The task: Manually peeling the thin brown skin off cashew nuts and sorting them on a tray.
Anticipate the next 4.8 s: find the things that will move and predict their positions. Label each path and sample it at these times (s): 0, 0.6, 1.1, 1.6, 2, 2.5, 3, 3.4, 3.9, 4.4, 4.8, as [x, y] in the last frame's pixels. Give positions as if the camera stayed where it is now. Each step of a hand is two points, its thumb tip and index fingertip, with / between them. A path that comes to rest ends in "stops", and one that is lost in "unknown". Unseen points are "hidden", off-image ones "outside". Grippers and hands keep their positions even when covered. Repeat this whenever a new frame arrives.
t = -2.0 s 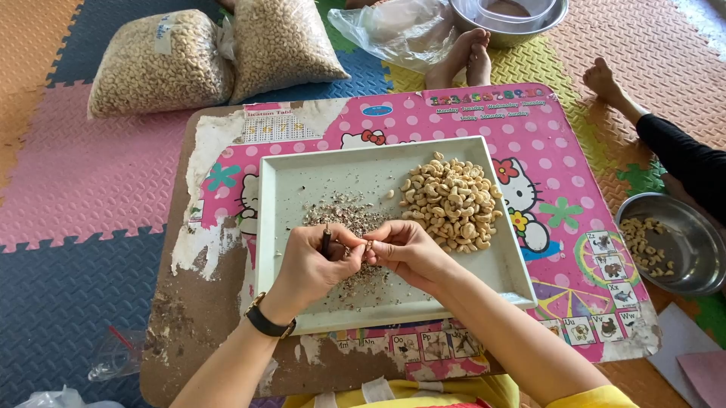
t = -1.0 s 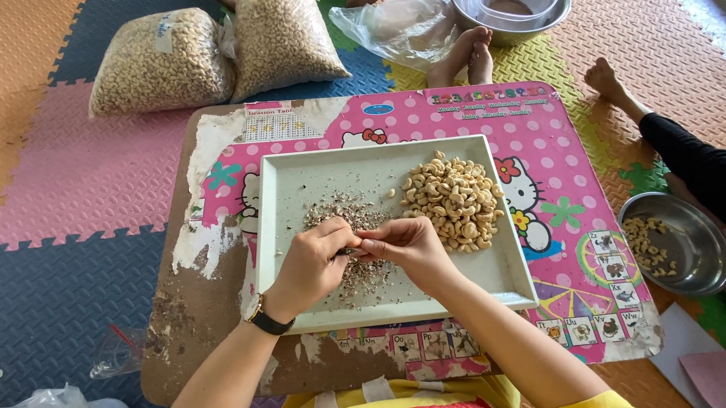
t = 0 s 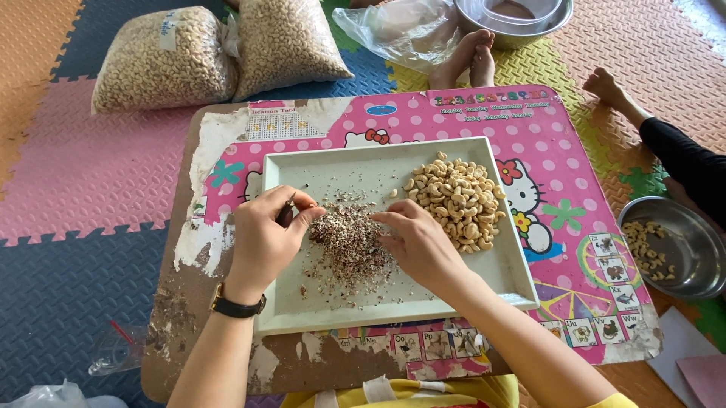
small black-handled peeling knife: [286, 212] [283, 210] [288, 215] [312, 222] [314, 224] [319, 220] [341, 225] [330, 219] [306, 232] [321, 225] [297, 214]
brown-skinned cashew fragment: hidden hidden [325, 214] [346, 217] [343, 221] [345, 217] [346, 223] [346, 219] [354, 226] hidden hidden
left hand: [324, 206]/[314, 212] [315, 199]/[312, 207] [316, 204]/[319, 209] [341, 217]/[341, 218] [341, 214]/[339, 221] [349, 210]/[343, 222] [329, 220]/[341, 222] [342, 212]/[343, 222] [342, 214]/[344, 210] [332, 221]/[321, 221] [299, 214]/[302, 209]
right hand: [382, 237]/[374, 218] [307, 264]/[302, 265] [332, 220]/[324, 213] [357, 222]/[352, 213] [348, 236]/[349, 217] [351, 227]/[350, 218] [346, 230]/[351, 222] [347, 230]/[355, 227] [355, 233]/[349, 221] [357, 210]/[356, 223] [347, 218]/[329, 202]

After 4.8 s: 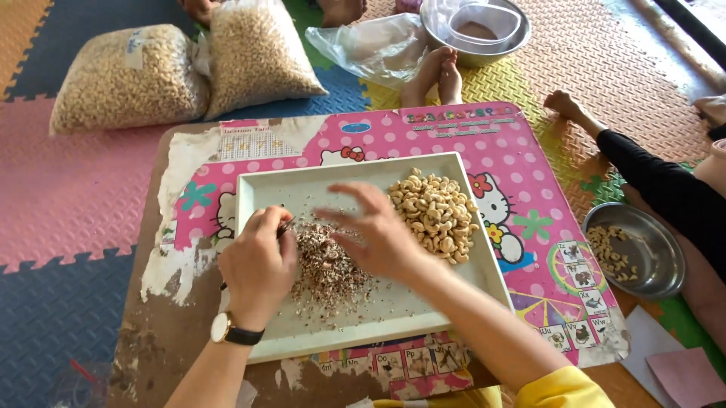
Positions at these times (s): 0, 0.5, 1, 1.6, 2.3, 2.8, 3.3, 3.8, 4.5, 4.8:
left hand: [285, 229]/[288, 224] [286, 233]/[295, 228] [286, 238]/[297, 230] [288, 236]/[301, 230] [297, 232]/[300, 227] [297, 231]/[302, 226] [290, 230]/[298, 225] [298, 233]/[305, 228] [300, 231]/[303, 230] [303, 232]/[302, 237]
right hand: [333, 232]/[315, 217] [359, 220]/[357, 212] [405, 190]/[394, 180] [397, 225]/[397, 222] [368, 201]/[371, 196] [342, 223]/[346, 222] [324, 259]/[319, 234] [319, 263]/[315, 260] [337, 241]/[339, 234] [337, 241]/[349, 242]

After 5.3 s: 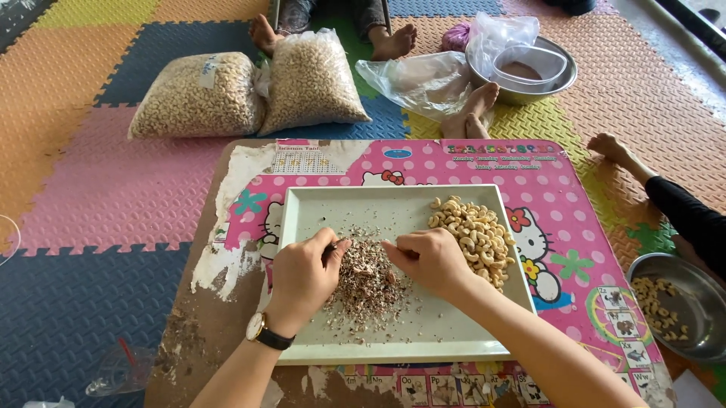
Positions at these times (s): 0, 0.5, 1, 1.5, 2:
pale green rectangular tray: [398, 271] [398, 271] [398, 271] [394, 275] [410, 279]
small black-handled peeling knife: [329, 250] [328, 242] [286, 238] [272, 234] [284, 229]
left hand: [349, 243]/[337, 255] [334, 248]/[330, 257] [294, 236]/[279, 228] [274, 239]/[268, 232] [290, 238]/[283, 233]
right hand: [385, 246]/[413, 264] [417, 259]/[372, 256] [530, 251]/[531, 241] [524, 260]/[514, 264] [539, 263]/[522, 266]

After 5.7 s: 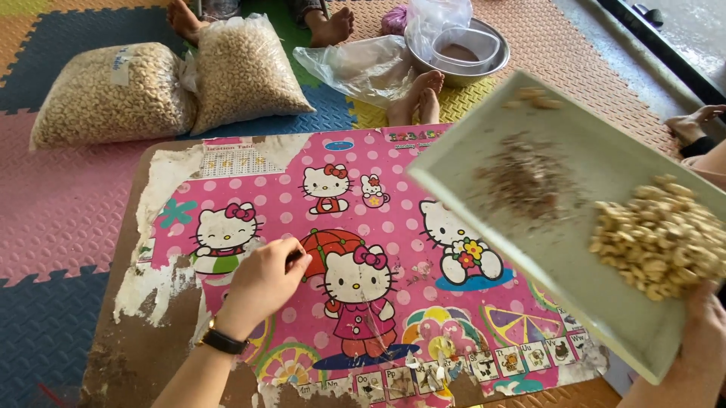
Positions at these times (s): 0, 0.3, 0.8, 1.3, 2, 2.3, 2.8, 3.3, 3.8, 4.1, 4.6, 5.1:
pale green rectangular tray: hidden [438, 231] [365, 279] [349, 291] [357, 293] stops
small black-handled peeling knife: [294, 257] [247, 233] [222, 225] [224, 225] [216, 218] [225, 221] [231, 226] [227, 207] [194, 208] [196, 210] [211, 212] [320, 254]
whole cashew nut: hidden hidden hidden hidden hidden hidden hidden [311, 229] [335, 222] [329, 216] [349, 220] [349, 249]
left hand: [305, 259]/[302, 263] [266, 230]/[273, 228] [235, 227]/[233, 233] [228, 229]/[223, 236] [234, 222]/[228, 229] [240, 222]/[235, 227] [249, 224]/[245, 226] [232, 210]/[251, 205] [192, 210]/[219, 209] [197, 212]/[224, 213] [215, 215]/[238, 216] [320, 265]/[330, 233]

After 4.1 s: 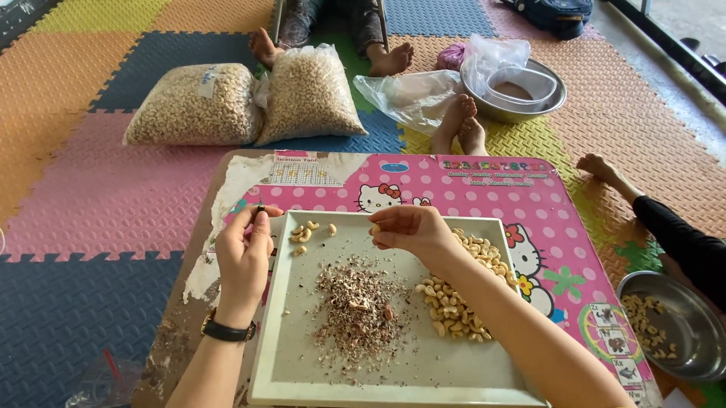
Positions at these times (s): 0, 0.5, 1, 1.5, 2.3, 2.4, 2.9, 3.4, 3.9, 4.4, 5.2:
small black-handled peeling knife: [259, 212] [271, 215] [367, 264] [371, 273] [355, 287] [357, 288] [357, 289] [356, 289] [357, 289] [359, 288] [346, 291]
whole cashew nut: [374, 229] [392, 235] [390, 263] [387, 266] [386, 274] [385, 273] [386, 275] [387, 277] stops
left hand: [260, 214]/[281, 217] [274, 217]/[293, 220] [366, 274]/[378, 245] [367, 284]/[384, 250] [364, 286]/[388, 256] [368, 287]/[388, 257] [364, 289]/[391, 262] [359, 290]/[391, 263] [364, 292]/[392, 266] stops
right hand: [378, 238]/[374, 218] [395, 246]/[391, 225] [399, 272]/[387, 252] [395, 275]/[392, 251] [395, 281]/[397, 251] [394, 282]/[397, 251] [394, 286]/[398, 252] [392, 287]/[397, 253] [391, 289]/[397, 252] [391, 293]/[396, 253] [394, 291]/[400, 248]

